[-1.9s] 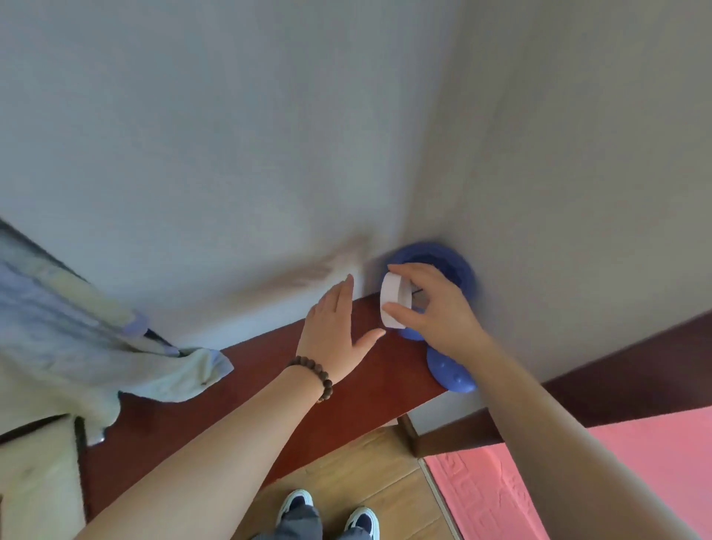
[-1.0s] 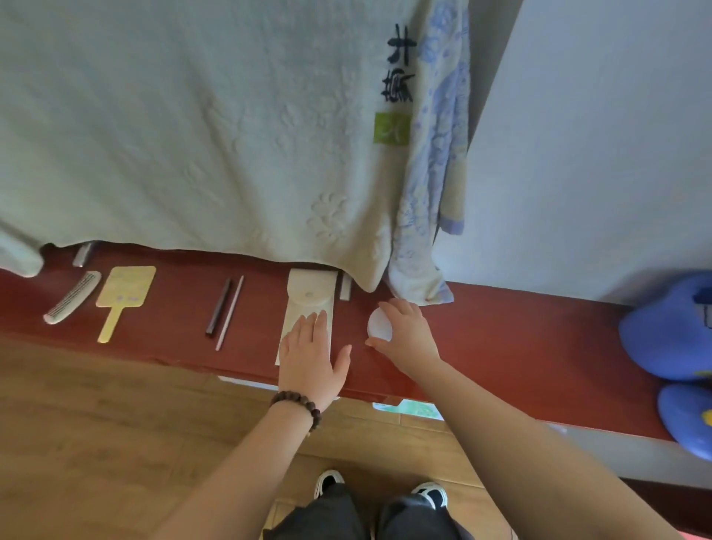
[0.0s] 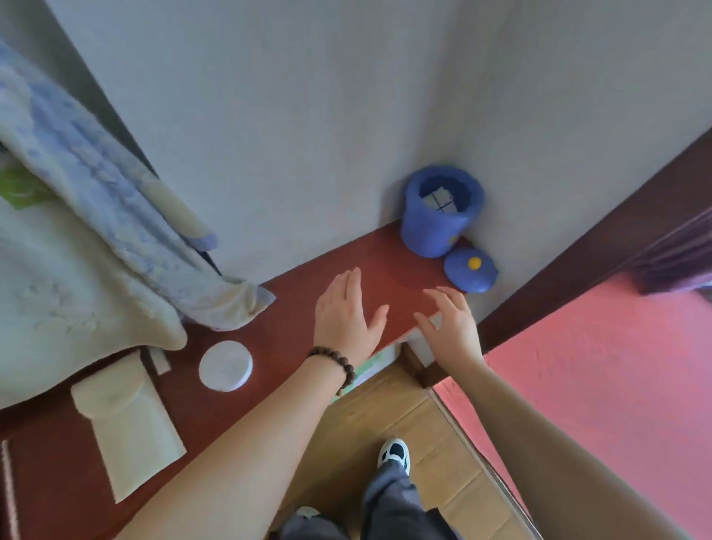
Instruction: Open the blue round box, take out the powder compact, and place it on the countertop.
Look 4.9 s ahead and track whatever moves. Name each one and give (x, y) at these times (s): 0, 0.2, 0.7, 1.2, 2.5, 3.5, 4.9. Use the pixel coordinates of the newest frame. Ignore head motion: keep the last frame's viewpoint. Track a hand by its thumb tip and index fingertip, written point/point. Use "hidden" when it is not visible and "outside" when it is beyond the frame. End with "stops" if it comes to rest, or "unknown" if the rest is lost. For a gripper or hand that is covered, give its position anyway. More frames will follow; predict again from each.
white round powder compact: (226, 365) (226, 365) (226, 365) (226, 365) (226, 365) (226, 365) (145, 378)
blue round lid with yellow knob: (471, 269) (471, 269) (469, 266) (494, 221) (470, 161) (372, 227) (372, 227)
left hand: (382, 306)/(354, 272) (424, 269)/(390, 233) (460, 221)/(411, 182) (456, 219)/(406, 183) (445, 224)/(401, 187) (147, 443)/(97, 427) (145, 420)/(109, 366)
right hand: (416, 315)/(423, 293) (463, 291)/(473, 271) (473, 265)/(475, 259) (501, 230)/(498, 221) (443, 187)/(447, 164) (227, 380)/(224, 357) (114, 418)/(105, 362)

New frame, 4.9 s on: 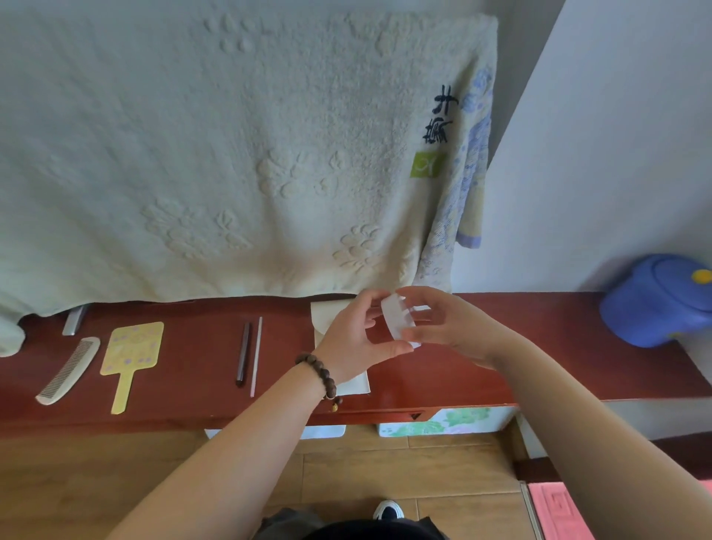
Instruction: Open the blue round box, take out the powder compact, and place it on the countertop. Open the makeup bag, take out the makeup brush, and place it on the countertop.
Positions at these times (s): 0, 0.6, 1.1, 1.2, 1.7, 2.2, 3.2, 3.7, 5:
white round powder compact: (399, 320) (399, 316) (389, 311) (388, 313) (392, 342) (390, 342) stops
cream makeup brush pouch: (337, 340) (337, 340) (337, 340) (337, 340) (337, 340) (337, 340) (337, 340) (337, 340) (298, 364)
left hand: (414, 346)/(394, 299) (399, 346)/(380, 300) (394, 349)/(365, 307) (393, 353)/(363, 311) (368, 375)/(340, 324) (356, 371)/(331, 325) (306, 385)/(275, 348) (232, 375)/(226, 333) (276, 357)/(291, 328)
right hand: (399, 334)/(392, 295) (421, 310)/(400, 290) (426, 282)/(414, 284) (423, 279)/(412, 281) (402, 302)/(394, 302) (391, 315)/(400, 296) (323, 382)/(331, 345) (301, 377)/(321, 342) (287, 324)/(284, 306)

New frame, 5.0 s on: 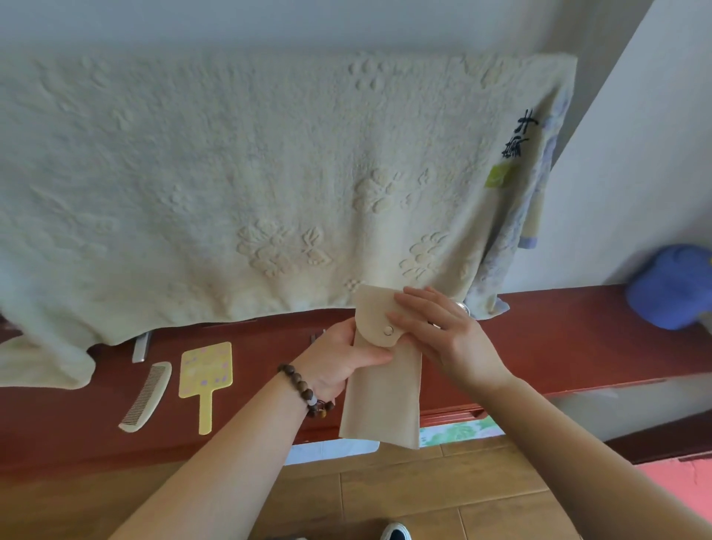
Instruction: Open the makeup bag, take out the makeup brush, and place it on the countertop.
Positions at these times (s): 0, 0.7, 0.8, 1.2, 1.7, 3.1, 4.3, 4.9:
cream makeup brush pouch: (384, 367) (390, 347) (389, 341) (388, 334) (388, 352) (289, 408) (290, 395) (294, 390)
makeup brush in clear sleeve: hidden hidden hidden hidden (425, 292) (360, 374) stops
makeup brush in clear sleeve: hidden hidden hidden hidden hidden (299, 347) (385, 355) (365, 362)
left hand: (392, 356)/(396, 329) (400, 359)/(404, 330) (398, 350)/(400, 323) (399, 345)/(400, 313) (399, 363)/(401, 336) (300, 417)/(295, 391) (298, 406)/(293, 382) (301, 399)/(297, 377)
right hand: (405, 323)/(392, 309) (421, 249)/(421, 267) (426, 243)/(433, 233) (404, 300)/(418, 291) (428, 274)/(432, 275) (346, 319)/(351, 315) (373, 333)/(377, 329) (347, 315)/(358, 314)

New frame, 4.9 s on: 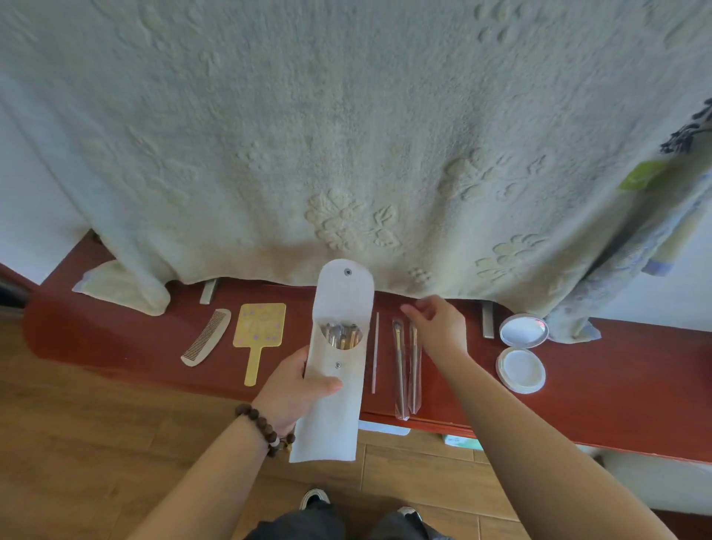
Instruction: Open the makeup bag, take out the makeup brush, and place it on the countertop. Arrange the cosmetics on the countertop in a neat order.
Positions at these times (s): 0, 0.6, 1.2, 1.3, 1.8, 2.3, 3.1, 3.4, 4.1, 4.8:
cream makeup brush pouch: (336, 370) (388, 362) (413, 355) (415, 357) (439, 359) (461, 359) (468, 353) (466, 365) stops
makeup brush in clear sleeve: (400, 367) (400, 367) (400, 367) (400, 367) (400, 367) (400, 367) (400, 367) (400, 367) (398, 342) (394, 327)
makeup brush in clear sleeve: (415, 363) hidden hidden hidden hidden (458, 379) (458, 379) (458, 379) (415, 335) (411, 353)
thin silver-pink cosmetic pencil: (375, 352) (375, 352) (375, 352) (375, 352) (375, 352) (375, 352) (375, 352) (375, 352) (375, 352) (329, 317)
left hand: (341, 383)/(341, 359) (390, 352)/(395, 331) (418, 332)/(423, 321) (422, 335)/(425, 323) (453, 343)/(457, 321) (452, 352)/(446, 328) (395, 372)/(387, 336) (392, 377)/(383, 342) (413, 408)/(403, 354) (337, 370)/(332, 334)
right hand: (405, 305)/(416, 306) (415, 294)/(413, 295) (426, 313)/(420, 320) (428, 312)/(421, 326) (474, 330)/(453, 330) (472, 383)/(478, 368) (437, 386)/(441, 349) (443, 389)/(444, 353) (402, 387)/(405, 353) (365, 344)/(378, 344)

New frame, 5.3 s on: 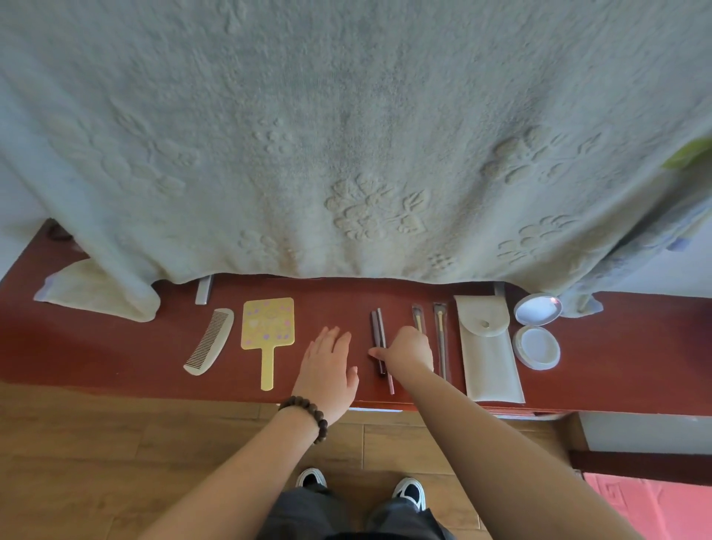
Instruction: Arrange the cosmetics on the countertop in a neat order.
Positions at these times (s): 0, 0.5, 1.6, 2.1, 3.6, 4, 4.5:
thin silver-pink cosmetic pencil: (385, 351) (382, 339) (396, 395) (415, 361) (377, 367) stops
dark cosmetic pen: (376, 340) (376, 340) (376, 340) (376, 340) (363, 349) (357, 354) (326, 369)
small silver pencil cap: hidden hidden (435, 303) (421, 346) hidden hidden (409, 349)
left hand: (352, 357)/(347, 323) (376, 320)/(373, 318) (397, 365)/(392, 364) (413, 342)/(408, 344) (369, 341)/(360, 342) (366, 343)/(366, 342) (332, 358)/(333, 357)
right hand: (371, 349)/(392, 350) (369, 338)/(383, 341) (436, 291)/(432, 298) (420, 335)/(424, 335) (403, 336)/(406, 337) (370, 305)/(362, 314) (396, 283)/(386, 293)

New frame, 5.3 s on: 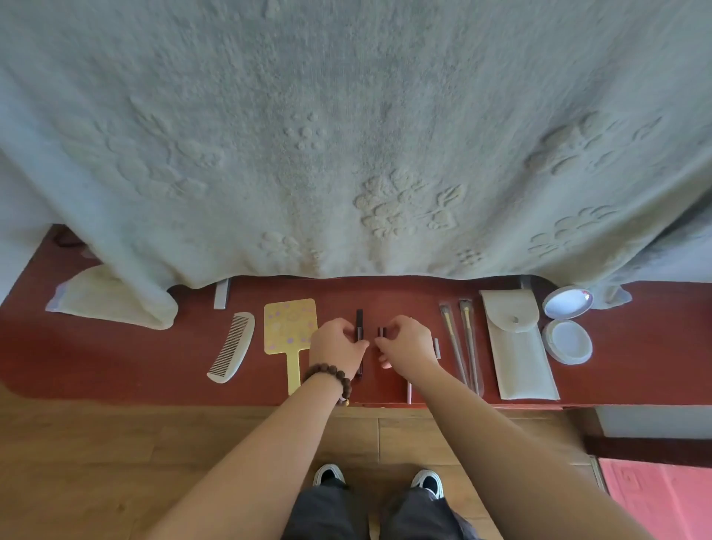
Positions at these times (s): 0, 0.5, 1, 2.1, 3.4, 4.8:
makeup brush in clear sleeve: (471, 345) (471, 345) (471, 345) (471, 345) (474, 328) (475, 340)
thin silver-pink cosmetic pencil: (409, 390) (409, 390) (409, 390) (409, 390) (409, 390) (444, 352)
left hand: (366, 336)/(357, 331) (368, 340)/(354, 334) (352, 339)/(347, 334) (504, 397)/(481, 352) (503, 392)/(473, 345) (478, 400)/(451, 350)
right hand: (383, 337)/(384, 331) (379, 345)/(390, 346) (387, 340)/(389, 342) (519, 391)/(509, 346) (523, 372)/(538, 334) (499, 382)/(499, 343)

